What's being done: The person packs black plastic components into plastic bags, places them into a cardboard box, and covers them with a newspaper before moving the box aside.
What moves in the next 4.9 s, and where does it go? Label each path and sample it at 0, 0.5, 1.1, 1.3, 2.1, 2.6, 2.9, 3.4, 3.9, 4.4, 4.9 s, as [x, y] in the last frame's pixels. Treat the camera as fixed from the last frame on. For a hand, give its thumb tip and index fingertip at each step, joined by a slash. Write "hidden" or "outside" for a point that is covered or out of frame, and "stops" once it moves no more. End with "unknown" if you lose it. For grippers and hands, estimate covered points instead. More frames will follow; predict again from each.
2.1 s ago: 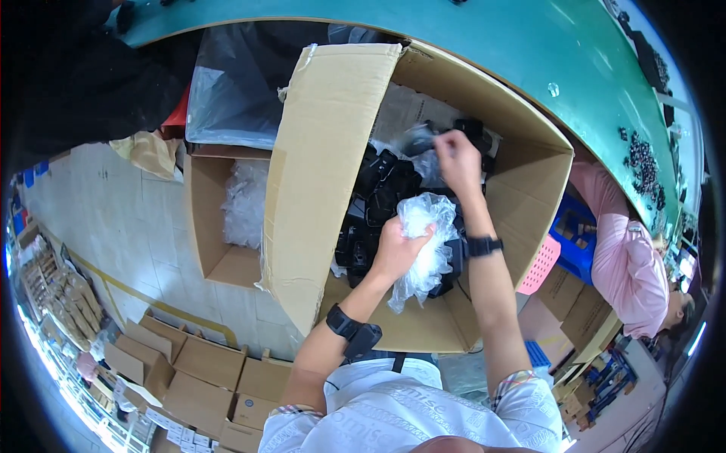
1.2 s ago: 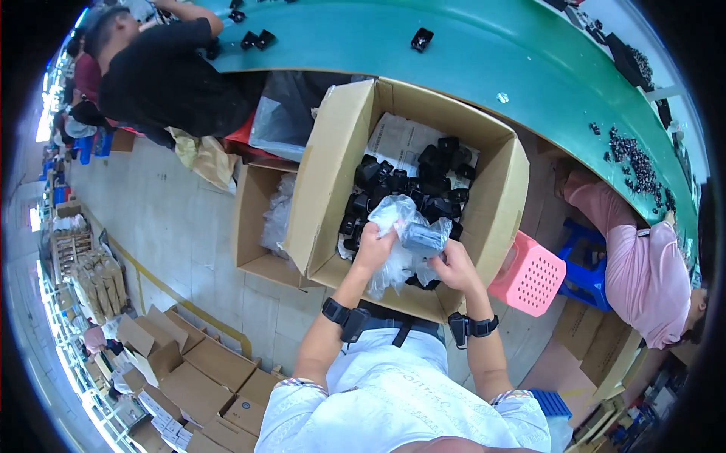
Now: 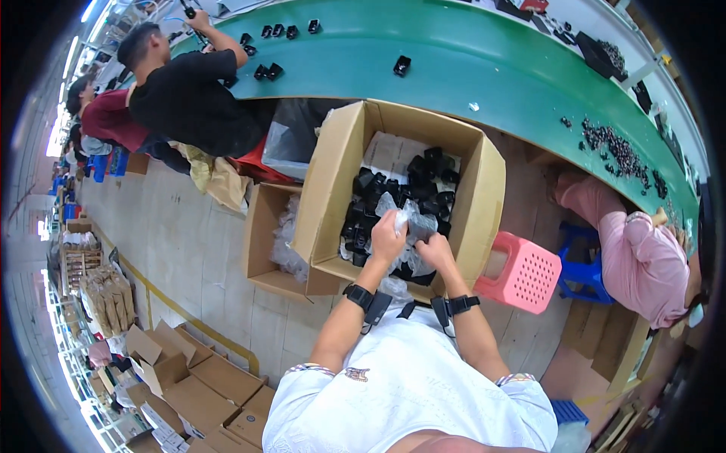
bunch of clear plastic bags: [396, 232] [403, 240] [397, 249] [401, 240] [306, 276] [276, 275] [287, 267] [296, 267] hidden hidden hidden
newspaper sheet: [395, 156] [395, 156] [395, 156] [395, 156] [395, 156] [395, 156] [395, 156] [395, 156] [395, 156] [392, 160] [399, 205]
left hand: [406, 222]/[402, 216] [414, 226]/[412, 217] [411, 223]/[406, 221] [409, 224]/[403, 220] [292, 258]/[292, 255] [266, 268]/[267, 265] [274, 252]/[273, 255] [299, 266]/[291, 261] [310, 294]/[312, 292] [312, 292]/[313, 291] [325, 262]/[323, 256]
right hand: [418, 243]/[423, 241] [421, 242]/[426, 242] [425, 248]/[429, 244] [418, 254]/[424, 252] [380, 261]/[383, 260] [288, 265]/[284, 256] [381, 241]/[382, 242] [365, 257]/[362, 251] [348, 265]/[346, 256] [359, 257]/[358, 253] [421, 239]/[415, 232]

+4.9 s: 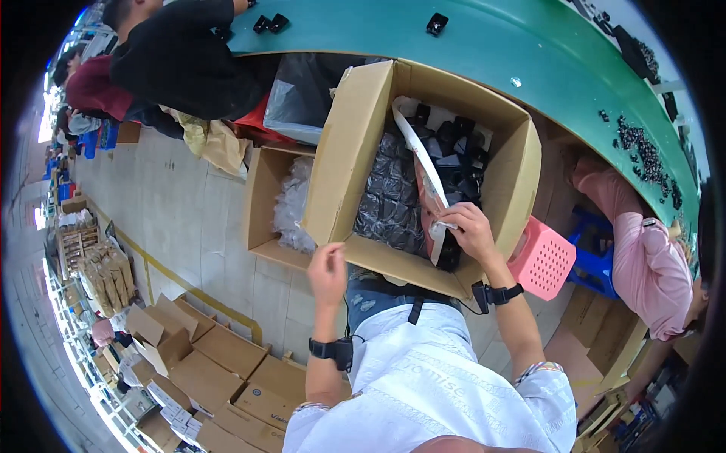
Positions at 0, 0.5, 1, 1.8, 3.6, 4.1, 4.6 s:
newspaper sheet: [424, 181] [453, 162] [446, 198] outside outside hidden hidden
left hand: [341, 251]/[338, 243] [455, 223]/[456, 208] [429, 218]/[436, 204] outside outside [329, 350]/[324, 338] [376, 224]/[376, 216]
right hand: [451, 227]/[446, 220] [483, 219]/[483, 211] [512, 214]/[537, 178] [306, 289]/[301, 278] unknown

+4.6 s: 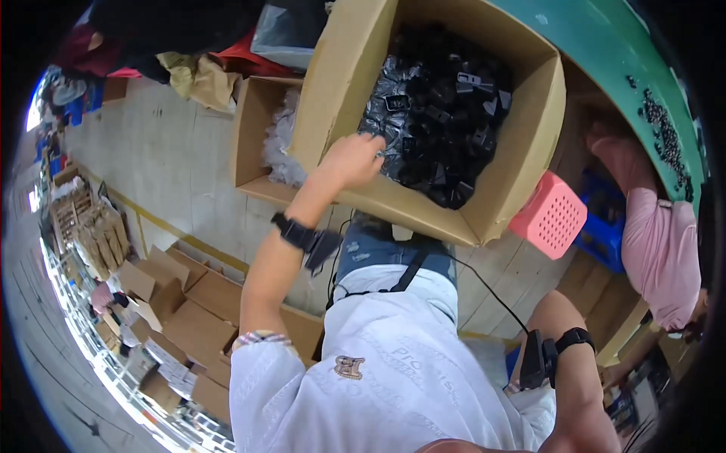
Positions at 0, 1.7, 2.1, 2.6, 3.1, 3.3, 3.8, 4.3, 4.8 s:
black component in clear bag: hidden [379, 161] [395, 185] [396, 182] [384, 176] [392, 171] hidden hidden hidden
bunch of clear plastic bags: hidden [417, 171] [425, 156] [419, 160] [412, 164] [420, 158] [460, 154] [435, 165] [402, 159]
left hand: [377, 161]/[378, 153] [372, 176]/[367, 174] [379, 161]/[376, 163] [388, 161]/[383, 163] [383, 150]/[380, 155] [386, 149]/[382, 155] [383, 161]/[381, 150] [365, 172]/[365, 161] [365, 163]/[362, 154]

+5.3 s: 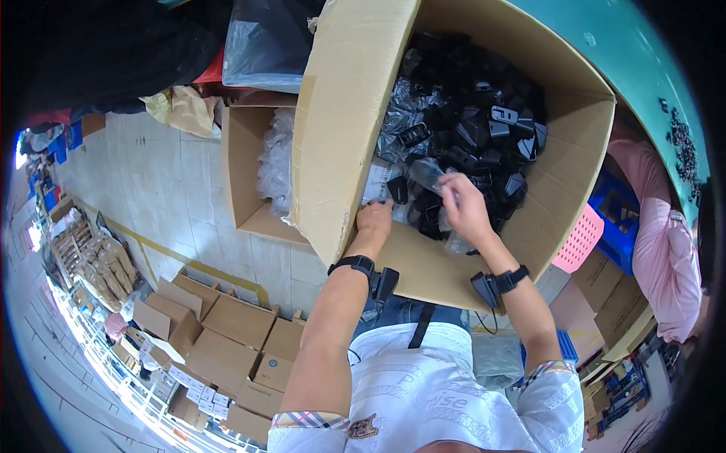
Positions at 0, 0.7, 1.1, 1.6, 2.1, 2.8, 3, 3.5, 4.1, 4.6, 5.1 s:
bunch of clear plastic bags: [451, 221] [414, 185] [428, 186] [416, 197] [429, 182] [421, 189] [423, 210] [448, 251] [436, 172] [405, 154] [410, 160]
small clear plastic bag: hidden [383, 195] [409, 247] [423, 274] [460, 283] [405, 270] [408, 270] [411, 269] [396, 222] [408, 254] [413, 247]
left hand: [382, 209]/[386, 203] [388, 220]/[384, 211] [388, 240]/[382, 239] [431, 227]/[426, 219] [480, 236]/[480, 229] [404, 227]/[404, 227] [401, 223]/[401, 217] [424, 218]/[426, 213] [412, 232]/[404, 233] [402, 243]/[398, 241] [404, 234]/[402, 232]
right hand: [445, 188]/[447, 189] [391, 146]/[389, 138] [384, 174]/[377, 164] [412, 163]/[413, 161] [389, 166]/[386, 161] [386, 166]/[388, 165] [415, 173]/[417, 174] [460, 230]/[459, 235] [421, 125]/[426, 125] [406, 110]/[410, 118] [414, 121]/[422, 128]

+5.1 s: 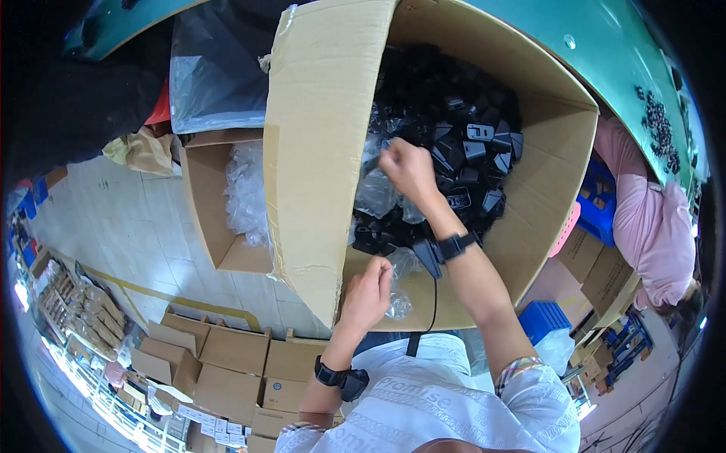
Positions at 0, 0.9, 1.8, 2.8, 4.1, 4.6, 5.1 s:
bunch of clear plastic bags: [383, 193] [377, 161] [384, 122] [434, 174] [431, 233] [410, 207] [425, 235]
left hand: [389, 272]/[387, 269] [398, 279]/[396, 275] [398, 279]/[397, 274] [404, 281]/[402, 274] [403, 281]/[402, 275] [399, 277]/[398, 270] [397, 271]/[396, 266]
right hand: [383, 151]/[392, 157] [385, 119]/[389, 126] [381, 78]/[380, 75] [396, 144]/[399, 139] [396, 199]/[399, 190] [381, 178]/[383, 177] [438, 207]/[451, 218]

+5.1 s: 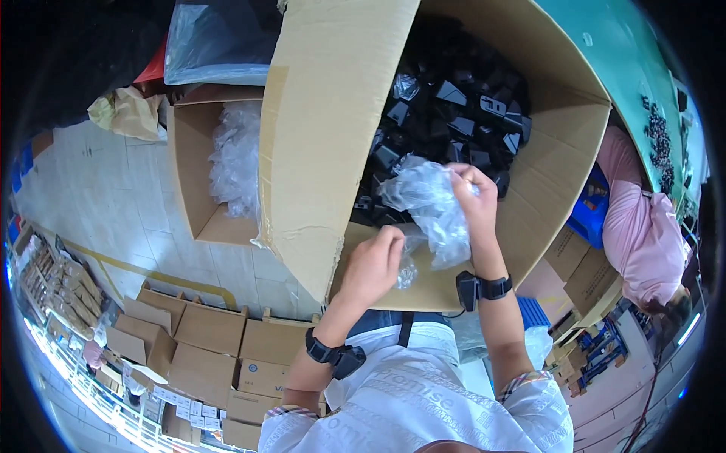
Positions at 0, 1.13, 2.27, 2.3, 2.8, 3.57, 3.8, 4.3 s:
bunch of clear plastic bags: [431, 206] [434, 239] [398, 282] [398, 282] [404, 288] [403, 276] stops
left hand: [398, 243]/[397, 237] [437, 214]/[424, 199] [388, 293]/[387, 272] [387, 292]/[386, 271] [406, 301]/[394, 288] [403, 288]/[388, 278] stops
right hand: [448, 177]/[460, 191] [459, 222]/[424, 213] [407, 158]/[410, 148] [407, 161]/[410, 150] [402, 162]/[412, 151] [416, 203]/[420, 200] [389, 183]/[399, 182] [395, 175]/[399, 183]

